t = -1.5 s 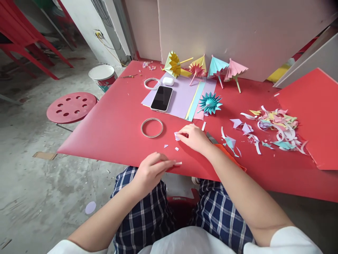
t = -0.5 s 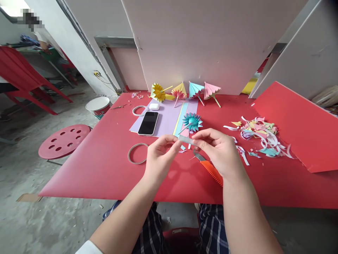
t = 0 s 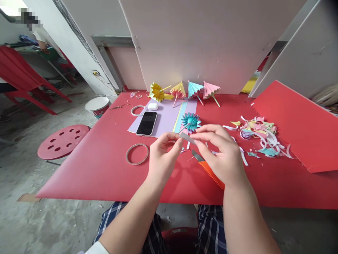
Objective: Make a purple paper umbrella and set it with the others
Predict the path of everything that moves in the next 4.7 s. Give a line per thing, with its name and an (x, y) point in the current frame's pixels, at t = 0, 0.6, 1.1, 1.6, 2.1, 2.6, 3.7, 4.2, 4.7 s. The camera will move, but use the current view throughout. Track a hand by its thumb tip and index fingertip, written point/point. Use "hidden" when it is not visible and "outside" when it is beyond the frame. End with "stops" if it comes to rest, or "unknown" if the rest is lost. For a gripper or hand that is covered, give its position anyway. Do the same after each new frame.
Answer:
light blue paper strip: (187, 138) (187, 146) (188, 146) (187, 147) (187, 146) (184, 140) (187, 140) (195, 137) (241, 126)
left hand: (183, 139)/(183, 140) (184, 150)/(188, 152) (185, 151)/(188, 155) (184, 151)/(187, 154) (186, 151)/(187, 154) (175, 142)/(174, 145) (178, 141)/(178, 144) (182, 143)/(182, 142) (194, 125)/(186, 128)
right hand: (198, 141)/(190, 137) (193, 149)/(186, 148) (193, 148)/(188, 150) (192, 149)/(187, 148) (194, 146)/(189, 148) (223, 130)/(219, 130) (188, 145)/(183, 133) (193, 137)/(191, 136) (239, 124)/(237, 126)

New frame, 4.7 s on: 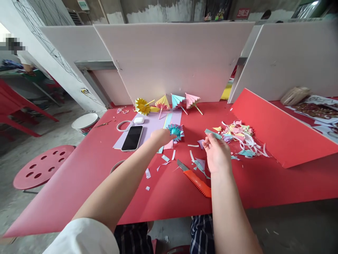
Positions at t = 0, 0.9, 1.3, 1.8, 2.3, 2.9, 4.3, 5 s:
light blue paper strip: (213, 134) (214, 139) (187, 151) (182, 155) (179, 158) (192, 160) (188, 168) (189, 170)
purple paper umbrella with teal underside: (175, 133) (200, 149) (184, 164) (178, 169) (179, 173) (177, 182) (171, 203) (170, 197)
left hand: (177, 136)/(170, 139) (192, 163)/(187, 172) (178, 165)/(178, 144) (189, 186)/(190, 158) (195, 185)/(193, 174) (187, 202)/(191, 191) (187, 209)/(186, 205) (189, 198)/(185, 200)
right hand: (210, 133)/(210, 134) (209, 138)/(207, 138) (183, 154)/(181, 152) (177, 158)/(177, 157) (175, 161)/(174, 161) (185, 165)/(181, 166) (184, 175)/(182, 175) (185, 175)/(181, 175)

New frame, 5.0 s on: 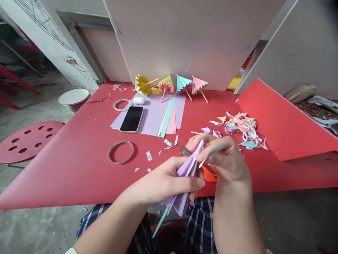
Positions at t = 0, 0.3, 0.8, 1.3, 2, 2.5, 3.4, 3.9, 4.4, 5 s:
light blue paper strip: (211, 153) (217, 194) hidden hidden (268, 177) (215, 159) (206, 139) (204, 142) stops
purple paper umbrella with teal underside: (186, 180) (182, 168) (181, 176) (187, 185) (184, 196) (181, 192) (175, 174) stops
left hand: (205, 183)/(198, 185) (199, 175)/(190, 181) (198, 188)/(193, 189) (196, 197)/(199, 195) (210, 206)/(195, 213) (194, 188)/(193, 195) (192, 199)/(190, 185) (195, 198)/(190, 188) (192, 199)/(190, 191) (188, 204)/(192, 191)
right hand: (205, 158)/(201, 158) (209, 195)/(200, 192) (222, 202)/(206, 202) (228, 205)/(209, 201) (245, 173)/(242, 171) (207, 161)/(197, 172) (199, 141)/(191, 137) (195, 144)/(187, 145) (192, 145)/(184, 151) (192, 144)/(183, 149)

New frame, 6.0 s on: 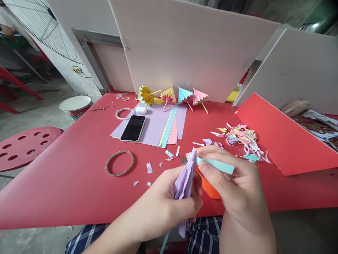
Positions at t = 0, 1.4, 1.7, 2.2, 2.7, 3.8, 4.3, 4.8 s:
light blue paper strip: (214, 164) (215, 184) (210, 184) (225, 183) (214, 187) (216, 204) (216, 214) (216, 218)
purple paper umbrella with teal underside: (184, 185) (186, 192) (187, 192) (192, 192) (189, 193) (194, 202) (192, 201) (188, 202)
left hand: (197, 204)/(195, 203) (196, 210)/(194, 205) (193, 210)/(194, 206) (185, 206)/(187, 206) (181, 197)/(181, 197) (174, 201)/(175, 201) (171, 198)/(175, 195) (176, 205)/(180, 206)
right hand: (200, 165)/(195, 167) (202, 191)/(195, 176) (204, 201)/(196, 177) unknown

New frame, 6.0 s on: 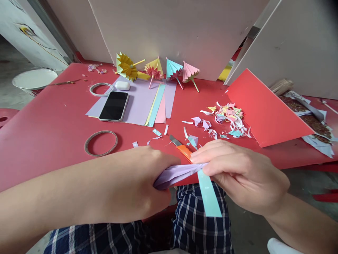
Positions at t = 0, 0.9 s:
light blue paper strip: (209, 194) (215, 205)
purple paper umbrella with teal underside: (173, 176) (178, 182)
left hand: (164, 186)/(161, 194) (173, 184)/(170, 184)
right hand: (207, 169)/(200, 179) (218, 180)/(213, 189)

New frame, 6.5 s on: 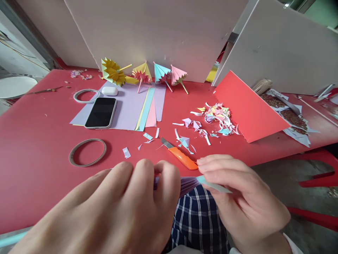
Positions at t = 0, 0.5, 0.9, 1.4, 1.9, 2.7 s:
light blue paper strip: (212, 184) (199, 166) (184, 163) (179, 175) (163, 165) (177, 169)
purple paper umbrella with teal underside: (182, 186) (179, 182) (171, 177) (152, 209) (144, 208) (158, 202)
right hand: (205, 186)/(204, 176) (195, 173)/(197, 169) (197, 156)/(189, 152) (183, 184)/(180, 175) (166, 162)/(167, 167) (180, 174)/(178, 174)

